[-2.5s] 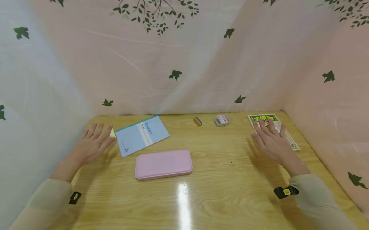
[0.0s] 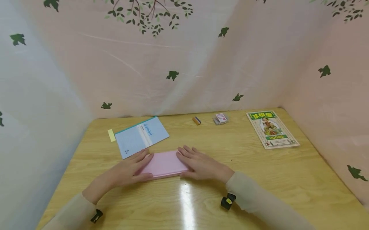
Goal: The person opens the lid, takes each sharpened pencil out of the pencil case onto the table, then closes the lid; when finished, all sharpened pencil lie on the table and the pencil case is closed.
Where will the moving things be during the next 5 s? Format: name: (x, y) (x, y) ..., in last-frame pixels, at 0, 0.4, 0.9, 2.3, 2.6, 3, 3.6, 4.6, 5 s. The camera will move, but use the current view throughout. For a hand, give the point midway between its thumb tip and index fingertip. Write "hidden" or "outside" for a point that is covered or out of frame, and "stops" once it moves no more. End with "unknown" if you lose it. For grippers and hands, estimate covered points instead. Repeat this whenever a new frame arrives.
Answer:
left hand: (154, 164) (152, 167) (153, 167) (152, 167) (153, 167) (153, 167) (153, 167) (142, 162) (140, 159)
right hand: (179, 164) (179, 164) (179, 164) (180, 166) (180, 167) (180, 167) (179, 166) (179, 142) (184, 132)

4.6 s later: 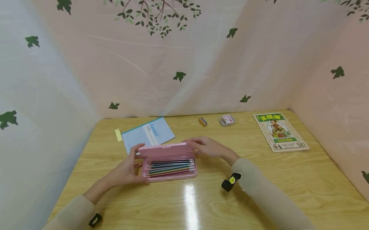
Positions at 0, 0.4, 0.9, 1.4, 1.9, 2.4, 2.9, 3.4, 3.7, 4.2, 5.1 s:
light blue pencil: hidden hidden hidden hidden hidden hidden hidden hidden hidden (167, 163) (183, 153)
right hand: (185, 143) (190, 133) (194, 136) (194, 138) (194, 142) (181, 169) (180, 172) (183, 165) (183, 162) (184, 160) (198, 151)

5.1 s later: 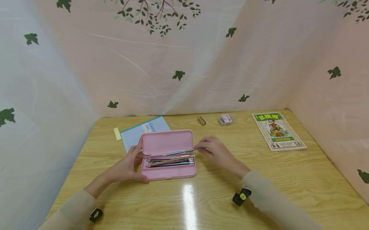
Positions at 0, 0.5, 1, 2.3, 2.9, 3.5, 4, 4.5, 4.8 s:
light blue pencil: (182, 151) (214, 142) (225, 138) (226, 141) stops
right hand: (197, 150) (223, 142) (234, 140) (236, 141) (236, 140) (237, 137) (214, 137) (190, 153) (185, 159)

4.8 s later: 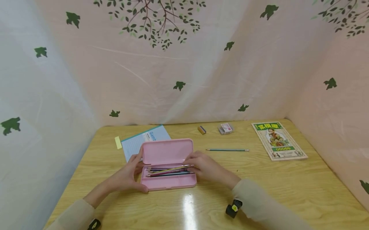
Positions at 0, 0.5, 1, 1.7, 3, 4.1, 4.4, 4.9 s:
yellow pencil: (170, 169) (170, 171) (176, 155) (226, 152) stops
right hand: (186, 167) (185, 167) (194, 156) (241, 154) (241, 154) (238, 148) (221, 145) (192, 154)

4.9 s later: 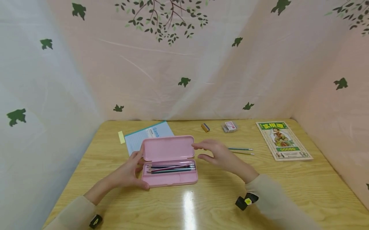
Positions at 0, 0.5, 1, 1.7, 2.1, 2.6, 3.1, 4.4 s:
red pencil: (170, 169) (170, 169) (170, 169) (170, 169) (170, 169) (170, 169) (169, 168) (211, 150)
right hand: (196, 152) (183, 164) (183, 165) (181, 165) (181, 166) (181, 166) (182, 166) (224, 153)

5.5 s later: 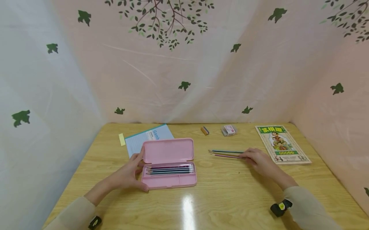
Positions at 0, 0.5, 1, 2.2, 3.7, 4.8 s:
right hand: (242, 158) (243, 158) (243, 158) (215, 158) (178, 168) (177, 169)

